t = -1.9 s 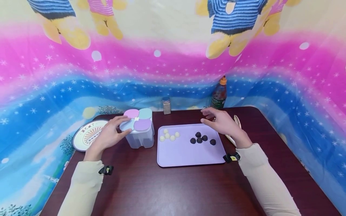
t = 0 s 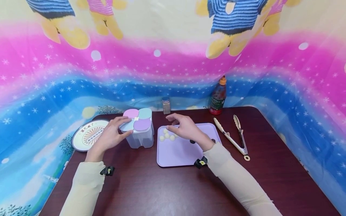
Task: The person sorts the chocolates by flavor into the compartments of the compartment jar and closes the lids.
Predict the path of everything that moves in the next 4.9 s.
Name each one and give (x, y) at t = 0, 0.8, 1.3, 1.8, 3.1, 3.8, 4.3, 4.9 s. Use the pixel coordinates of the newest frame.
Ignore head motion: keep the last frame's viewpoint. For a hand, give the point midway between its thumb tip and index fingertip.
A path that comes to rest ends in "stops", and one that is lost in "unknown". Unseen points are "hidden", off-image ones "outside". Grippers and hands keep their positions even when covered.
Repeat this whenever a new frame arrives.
right hand: (168, 124) (156, 125) (151, 125) (149, 126) (147, 127) (147, 126) (147, 125) (151, 124)

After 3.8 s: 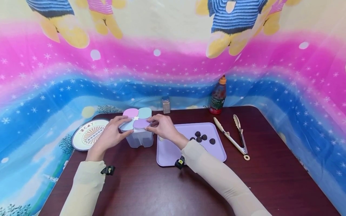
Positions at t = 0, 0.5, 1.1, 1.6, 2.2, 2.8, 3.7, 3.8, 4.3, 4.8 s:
purple jar lid: (141, 124) (142, 123) (142, 122) (139, 115) stops
left hand: (133, 126) (136, 125) (137, 125) (135, 122) (133, 120) stops
right hand: (147, 125) (147, 125) (151, 123) (164, 122) (175, 122) (190, 122) (220, 123) (222, 124) (232, 129) (238, 136)

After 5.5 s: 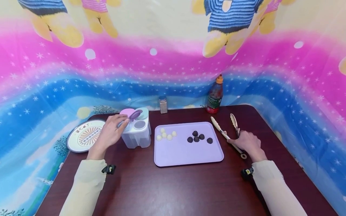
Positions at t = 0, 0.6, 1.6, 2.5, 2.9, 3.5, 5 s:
cream-tipped metal tongs: (231, 135) (234, 134) (235, 132) (230, 127) (221, 128) (211, 129) (192, 137)
right hand: (236, 141) (240, 139) (239, 136) (232, 129) (225, 129) (215, 132) (198, 139)

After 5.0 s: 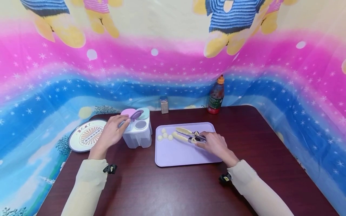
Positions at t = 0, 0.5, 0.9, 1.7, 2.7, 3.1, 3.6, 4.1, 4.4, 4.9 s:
cream-tipped metal tongs: (193, 137) (192, 137) (192, 137) (191, 135) (177, 129) (171, 127) (165, 127) (165, 127) (170, 127) (181, 130)
white chocolate: (175, 133) (175, 133) (175, 133) (173, 129) (153, 120) (146, 120) (141, 121) (145, 140) stops
right hand: (199, 140) (198, 140) (198, 140) (197, 137) (182, 131) (176, 129) (170, 130) (170, 130) (175, 129) (185, 132)

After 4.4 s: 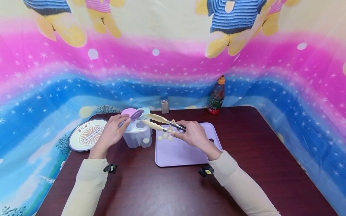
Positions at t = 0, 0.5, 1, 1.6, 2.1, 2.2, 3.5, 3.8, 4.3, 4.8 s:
cream-tipped metal tongs: (170, 127) (182, 130) (187, 136) (188, 141) (188, 142) (188, 142) (184, 133) (180, 129) (172, 124) (164, 126)
white chocolate: (170, 138) (170, 138) (170, 138) (170, 138) (170, 138) (170, 138) (161, 126) (156, 122) (147, 118) (140, 121)
right hand: (175, 129) (185, 132) (191, 137) (194, 143) (194, 143) (194, 143) (189, 135) (185, 131) (177, 128) (170, 129)

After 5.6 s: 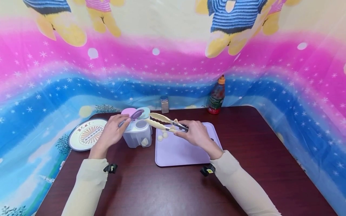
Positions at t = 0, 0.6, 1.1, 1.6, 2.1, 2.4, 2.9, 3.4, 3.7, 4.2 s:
cream-tipped metal tongs: (172, 125) (181, 132) (183, 136) (183, 137) (183, 137) (183, 137) (183, 133) (177, 128) (173, 125) (167, 126)
white chocolate: (165, 135) (165, 135) (165, 135) (165, 135) (165, 134) (164, 134) (163, 128) (154, 121) (149, 119) (141, 121)
right hand: (177, 128) (185, 134) (187, 139) (188, 140) (188, 140) (188, 140) (187, 135) (182, 130) (178, 128) (172, 129)

